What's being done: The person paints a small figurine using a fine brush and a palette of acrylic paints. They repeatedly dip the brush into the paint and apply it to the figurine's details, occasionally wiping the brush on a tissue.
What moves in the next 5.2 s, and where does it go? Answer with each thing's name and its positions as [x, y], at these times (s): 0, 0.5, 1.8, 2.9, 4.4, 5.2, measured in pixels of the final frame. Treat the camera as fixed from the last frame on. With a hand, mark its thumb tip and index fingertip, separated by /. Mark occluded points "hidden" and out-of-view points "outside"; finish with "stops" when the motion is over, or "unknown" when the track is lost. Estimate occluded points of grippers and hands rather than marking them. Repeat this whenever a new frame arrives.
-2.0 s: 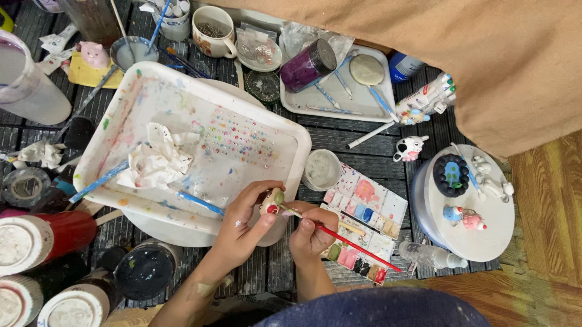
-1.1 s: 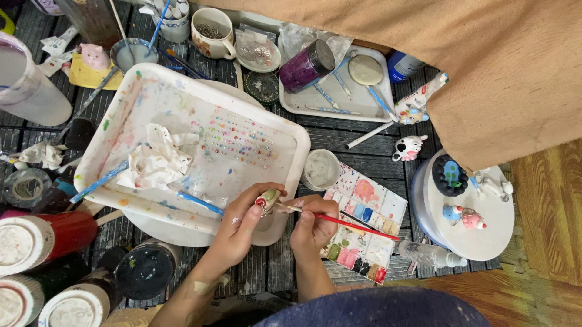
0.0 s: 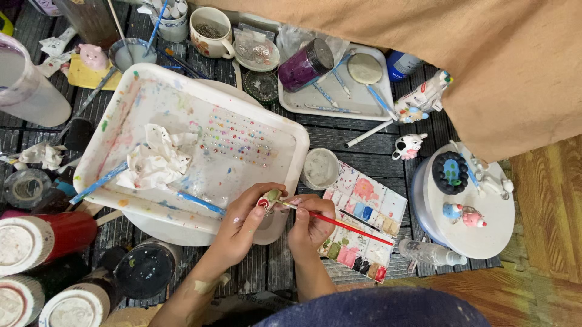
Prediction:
small beige animal figurine with red-topped hat: [269, 199] [274, 198] [303, 213] [298, 215] stops
fine red-handled paintbrush: [335, 222] [350, 223] [393, 258] [361, 246] [355, 236] [358, 238]
left hand: [263, 204]/[279, 188] [284, 212]/[274, 176] [307, 223]/[303, 189] [302, 227]/[295, 189] stops
right hand: [301, 209]/[305, 208] [324, 197]/[328, 197] [367, 243]/[369, 247] [333, 228]/[332, 228] [328, 221]/[327, 221] [333, 224]/[331, 223]

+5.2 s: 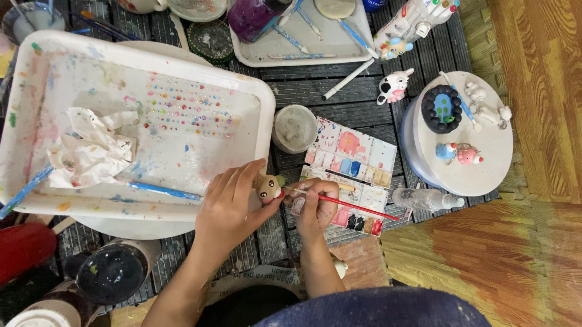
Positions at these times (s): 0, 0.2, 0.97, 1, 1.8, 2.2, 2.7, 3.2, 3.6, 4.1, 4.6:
fine red-handled paintbrush: [340, 203] [339, 203] [338, 205] [338, 205] [334, 207] [336, 208] [335, 211] [385, 198] [379, 205] [377, 212] [367, 217]
right hand: [312, 192]/[311, 190] [308, 190]/[309, 189] [307, 191]/[309, 189] [306, 191]/[308, 189] [311, 190]/[311, 187] [311, 192]/[309, 190] [307, 193]/[305, 192] [356, 196]/[353, 197] [359, 198]/[356, 200] [359, 205]/[353, 206] [346, 209]/[343, 210]

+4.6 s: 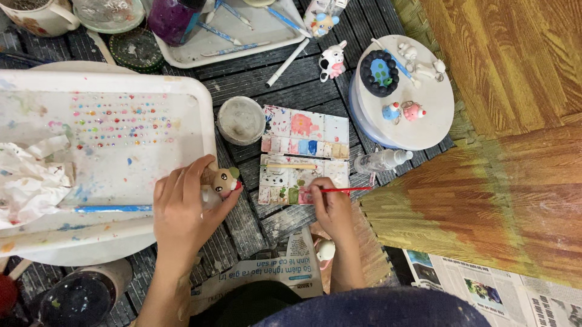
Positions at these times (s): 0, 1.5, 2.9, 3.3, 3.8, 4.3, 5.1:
fine red-handled paintbrush: [335, 190] [342, 193] [306, 158] [303, 155] [305, 154] [278, 129] [279, 134]
right hand: [314, 187]/[312, 188] [323, 187]/[321, 186] [275, 164]/[268, 166] [275, 162]/[267, 166] [278, 156]/[271, 159] [255, 153]/[254, 163] [251, 154]/[250, 161]

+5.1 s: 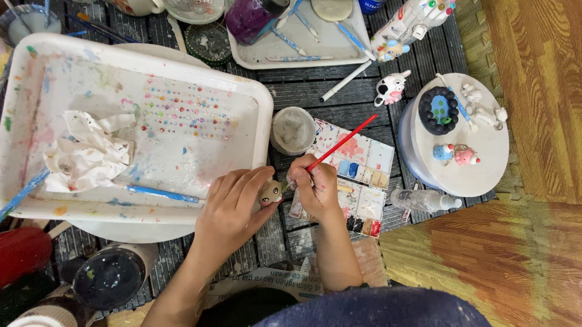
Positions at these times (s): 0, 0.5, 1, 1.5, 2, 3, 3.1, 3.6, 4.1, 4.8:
small beige animal figurine with red-topped hat: [270, 193] [270, 193] [270, 192] [270, 193] [269, 192] [268, 191] [267, 190] [267, 191] [268, 196] [241, 275]
fine red-handled paintbrush: [329, 153] [332, 151] [339, 151] [341, 162] [341, 167] [347, 169] [362, 164] [347, 172] [355, 191] [324, 275]
left hand: [274, 204]/[269, 169] [274, 204]/[269, 169] [274, 204]/[270, 169] [274, 205]/[269, 169] [272, 204]/[267, 170] [273, 203]/[263, 165] [273, 201]/[262, 164] [275, 202]/[262, 165] [275, 208]/[262, 169] [236, 304]/[241, 232]
right hand: [298, 166]/[294, 173] [298, 164]/[293, 170] [304, 159]/[298, 167] [306, 168]/[298, 174] [305, 169]/[298, 174] [314, 173]/[304, 180] [325, 172]/[314, 178] [310, 172]/[301, 176] [324, 167]/[323, 161] [293, 278]/[290, 267]

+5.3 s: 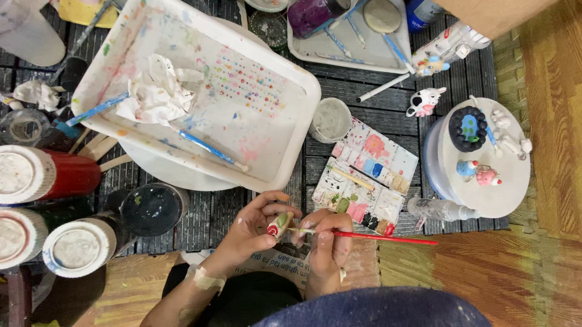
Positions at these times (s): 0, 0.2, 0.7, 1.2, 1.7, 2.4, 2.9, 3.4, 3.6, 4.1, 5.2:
small beige animal figurine with red-topped hat: [280, 224] [282, 223] [284, 221] [282, 220] [269, 221] [254, 216] [249, 221] [249, 222] [252, 223] [267, 216] [285, 217]
fine red-handled paintbrush: [362, 236] [362, 234] [365, 225] [360, 223] [369, 239] [340, 221] [328, 216] [327, 213] [329, 210] [319, 252] [313, 260]
left hand: [275, 241]/[288, 195] [279, 240]/[289, 195] [282, 239]/[290, 194] [281, 236]/[288, 194] [249, 217]/[279, 198] [233, 201]/[276, 201] [229, 199]/[268, 216] [230, 199]/[278, 210] [232, 198]/[275, 210] [249, 204]/[277, 201] [269, 213]/[287, 193]
right hand: [326, 233]/[320, 227] [324, 229]/[318, 225] [331, 219]/[324, 217] [328, 218]/[321, 218] [343, 211]/[343, 206] [302, 210]/[301, 206] [290, 214]/[291, 212] [290, 211]/[291, 209] [293, 205]/[293, 204] [300, 216]/[313, 216] [278, 235]/[317, 237]

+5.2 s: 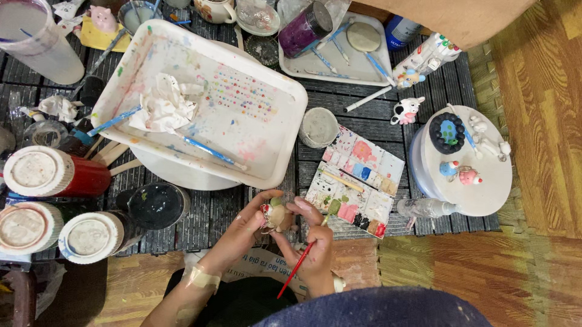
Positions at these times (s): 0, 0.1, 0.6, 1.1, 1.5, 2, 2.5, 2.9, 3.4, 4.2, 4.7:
small beige animal figurine with red-topped hat: [277, 215] [280, 216] [296, 214] [292, 212] [284, 205] [276, 205] [283, 213] [283, 215] [282, 214] [288, 211] [288, 213]
fine red-handled paintbrush: [305, 255] [306, 259] [321, 259] [311, 256] [294, 251] [393, 241] [381, 220] [389, 214] [382, 214] [345, 254] [353, 238]
left hand: [262, 211]/[280, 195] [263, 212]/[282, 195] [274, 230]/[270, 187] [278, 225]/[281, 205] [276, 211]/[279, 199] [273, 211]/[273, 198] [280, 216]/[283, 206] [280, 218]/[283, 209] [279, 218]/[282, 209] [286, 215]/[284, 208] [286, 216]/[285, 210]
right hand: [271, 233]/[307, 233] [275, 234]/[310, 235] [291, 231]/[328, 234] [286, 226]/[321, 243] [273, 220]/[305, 234] [390, 210]/[384, 208] [353, 208]/[355, 210] [364, 201]/[365, 205] [363, 203]/[365, 204] [325, 233]/[325, 229] [324, 227]/[320, 225]

